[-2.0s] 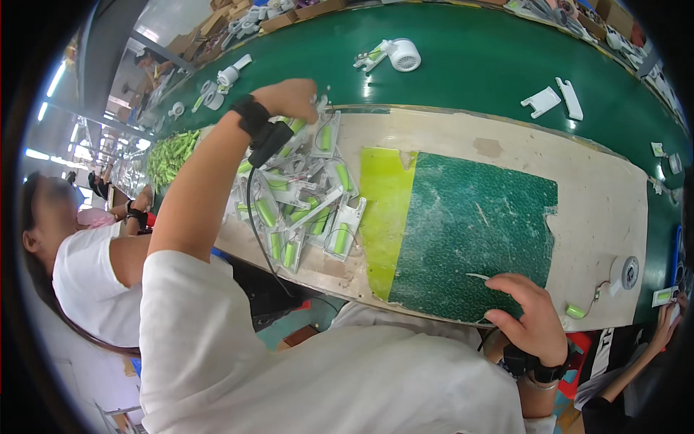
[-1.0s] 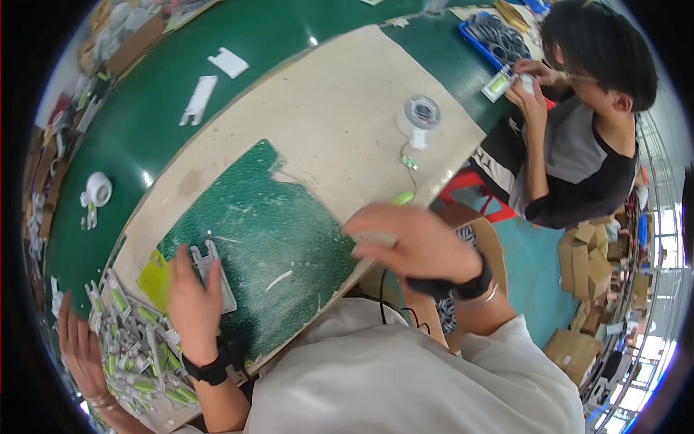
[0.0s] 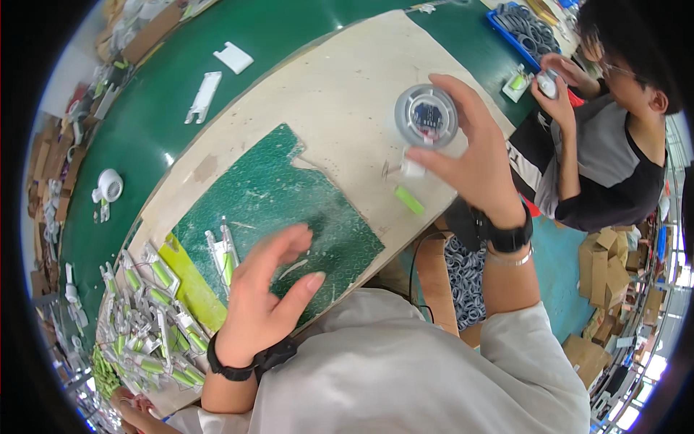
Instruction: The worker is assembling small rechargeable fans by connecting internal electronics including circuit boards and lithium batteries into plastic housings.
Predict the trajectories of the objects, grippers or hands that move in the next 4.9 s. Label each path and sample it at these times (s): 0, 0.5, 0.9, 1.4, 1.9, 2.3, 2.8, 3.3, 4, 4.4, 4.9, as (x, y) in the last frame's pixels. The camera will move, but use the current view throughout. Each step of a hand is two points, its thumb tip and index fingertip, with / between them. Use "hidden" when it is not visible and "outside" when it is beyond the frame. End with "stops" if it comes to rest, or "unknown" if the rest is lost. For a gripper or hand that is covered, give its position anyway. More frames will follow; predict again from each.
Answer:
white fan head with wired board and loose battery: (425, 118) (343, 167) (336, 183) (342, 244) (417, 427) (319, 398) (295, 275) (287, 268) (258, 223) (282, 230) (279, 231)
left hand: (318, 285)/(305, 236) (318, 273)/(328, 245) (311, 304)/(323, 278) (306, 344)/(309, 318) outside/(314, 425) (265, 426)/(274, 405) (274, 365)/(275, 335) (270, 361)/(271, 331) (251, 279)/(272, 263) (210, 212)/(236, 228) (216, 221)/(232, 236)
right hand: (412, 152)/(433, 81) (328, 223)/(349, 107) (327, 248)/(342, 114) (319, 307)/(338, 148) unknown

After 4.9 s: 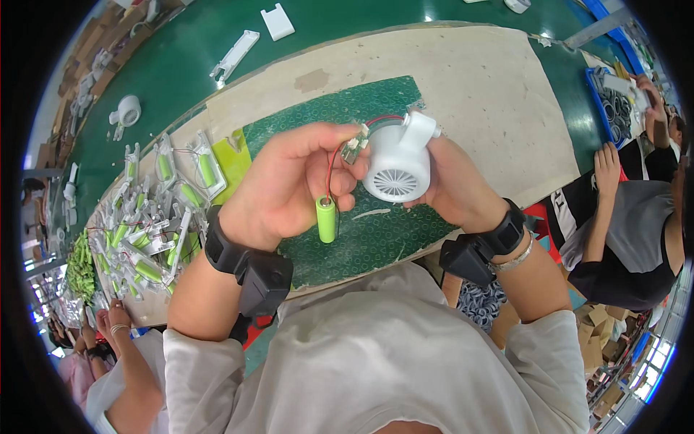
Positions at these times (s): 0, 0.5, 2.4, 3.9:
white fan head with wired board and loose battery: (398, 165) (408, 157) (410, 141) (429, 136)
left hand: (346, 123)/(358, 147) (333, 136)/(366, 163) (334, 184)/(365, 196) (339, 211)/(360, 213)
right hand: (420, 111)/(382, 139) (427, 109)/(400, 141) (414, 135)/(419, 106) (405, 178)/(451, 90)

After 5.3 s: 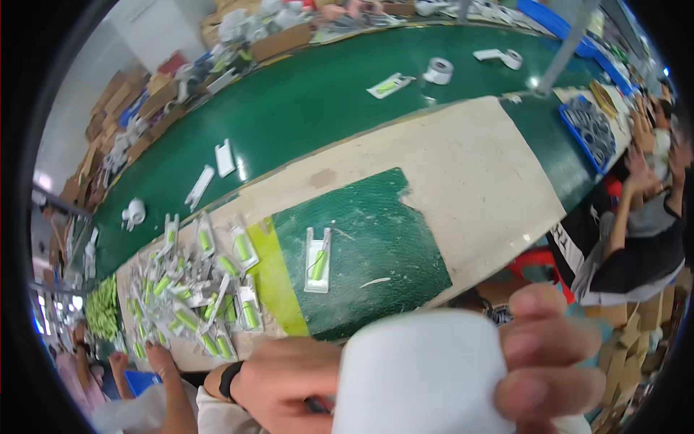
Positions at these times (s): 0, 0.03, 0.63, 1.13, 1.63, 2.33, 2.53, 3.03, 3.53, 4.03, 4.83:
white fan head with wired board and loose battery: (421, 374) (408, 358) (58, 298) (65, 318) hidden hidden hidden hidden hidden (56, 331) (56, 331)
white fan head wired to battery handle shell: (438, 72) (438, 72) (438, 72) (438, 72) (438, 72) (438, 72) (438, 72) (397, 79) (356, 80) (299, 97) (299, 97)
left hand: (354, 416)/(375, 365) (355, 410)/(379, 358) (75, 309)/(77, 300) (76, 327)/(78, 320) (71, 320)/(63, 300) (87, 252)/(92, 230) (102, 146)/(112, 122) (302, 279)/(310, 248) (324, 301)/(331, 276) (321, 289)/(333, 285) (367, 297)/(373, 298)
right hand: outside outside (472, 237)/(476, 214) (451, 253)/(450, 229) (461, 259)/(458, 237) (438, 141)/(434, 119) (416, 92)/(420, 70) (413, 92)/(413, 70) (368, 89)/(375, 71) (412, 153)/(394, 132) (476, 231)/(482, 219)

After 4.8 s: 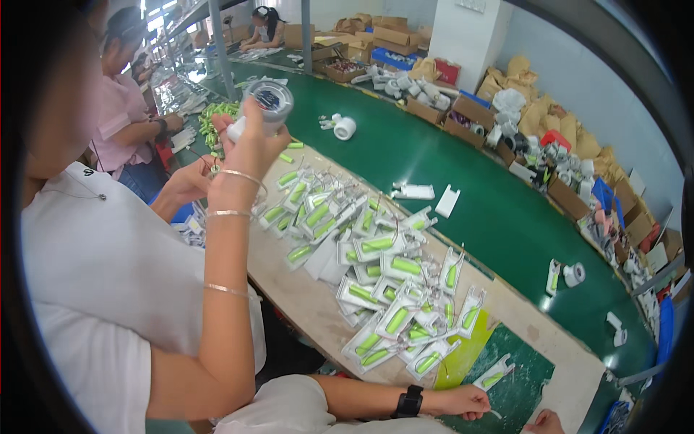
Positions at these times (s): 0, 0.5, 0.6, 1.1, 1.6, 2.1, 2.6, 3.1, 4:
left hand: (483, 415)/(479, 418) (498, 383)/(496, 391) (496, 384)/(494, 392) (493, 388)/(492, 395) (491, 393)/(490, 399) (489, 412)/(486, 415) (486, 416)/(483, 416) stops

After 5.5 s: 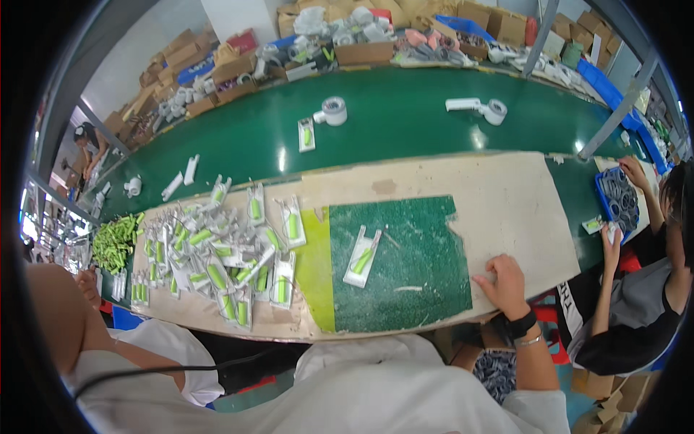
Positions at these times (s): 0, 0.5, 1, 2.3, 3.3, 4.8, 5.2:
white fan head wired to battery handle shell: (333, 111) (333, 111) (333, 111) (309, 122) (275, 131) (215, 138) (215, 138)
right hand: (476, 279)/(491, 272) (475, 294)/(489, 288) (481, 283)/(492, 281) (491, 280)/(496, 281) stops

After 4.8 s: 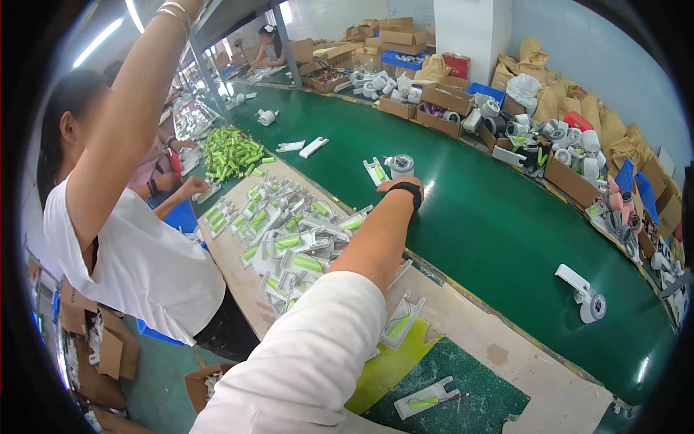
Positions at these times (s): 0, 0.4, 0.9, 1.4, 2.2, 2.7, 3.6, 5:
left hand: (408, 197)/(405, 194) (408, 195)/(407, 189) (412, 194)/(409, 196) (414, 209)/(402, 208) (384, 180)/(382, 179) (475, 148)/(474, 140) (458, 430)/(456, 430) (441, 426)/(441, 423)

